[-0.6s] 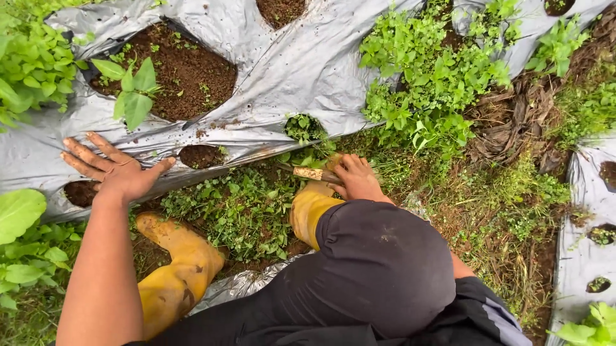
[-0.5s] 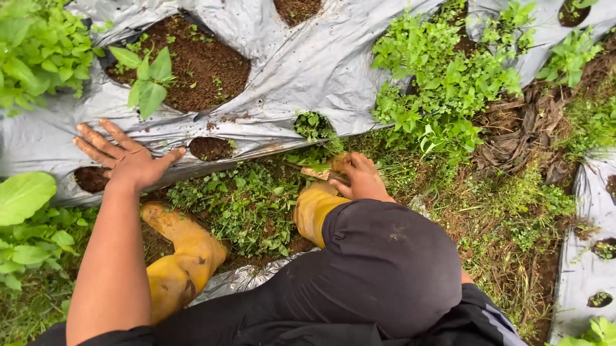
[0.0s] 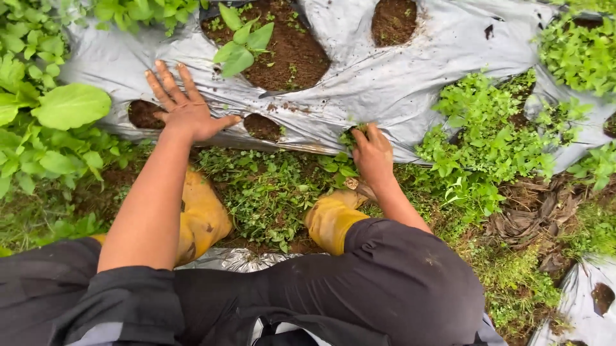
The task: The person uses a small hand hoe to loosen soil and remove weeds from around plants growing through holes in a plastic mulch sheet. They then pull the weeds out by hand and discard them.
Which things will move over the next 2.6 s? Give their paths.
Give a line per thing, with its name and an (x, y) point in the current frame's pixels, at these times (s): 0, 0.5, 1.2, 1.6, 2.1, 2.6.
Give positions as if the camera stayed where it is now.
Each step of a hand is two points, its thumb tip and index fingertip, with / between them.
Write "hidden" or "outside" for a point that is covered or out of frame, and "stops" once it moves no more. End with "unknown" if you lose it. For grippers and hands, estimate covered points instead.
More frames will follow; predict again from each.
small clump of green weeds: (352, 137) (377, 139) (411, 151) (388, 194) hidden hidden
left hand: (241, 119)/(180, 67) (242, 117)/(180, 65) (233, 115)/(178, 72) (233, 115)/(177, 72) (232, 116)/(176, 77) (234, 117)/(176, 79)
right hand: (359, 147)/(354, 135) (374, 151)/(373, 142) (410, 149)/(410, 148) (390, 201)/(388, 194) (371, 146)/(361, 141) (365, 142)/(358, 141)

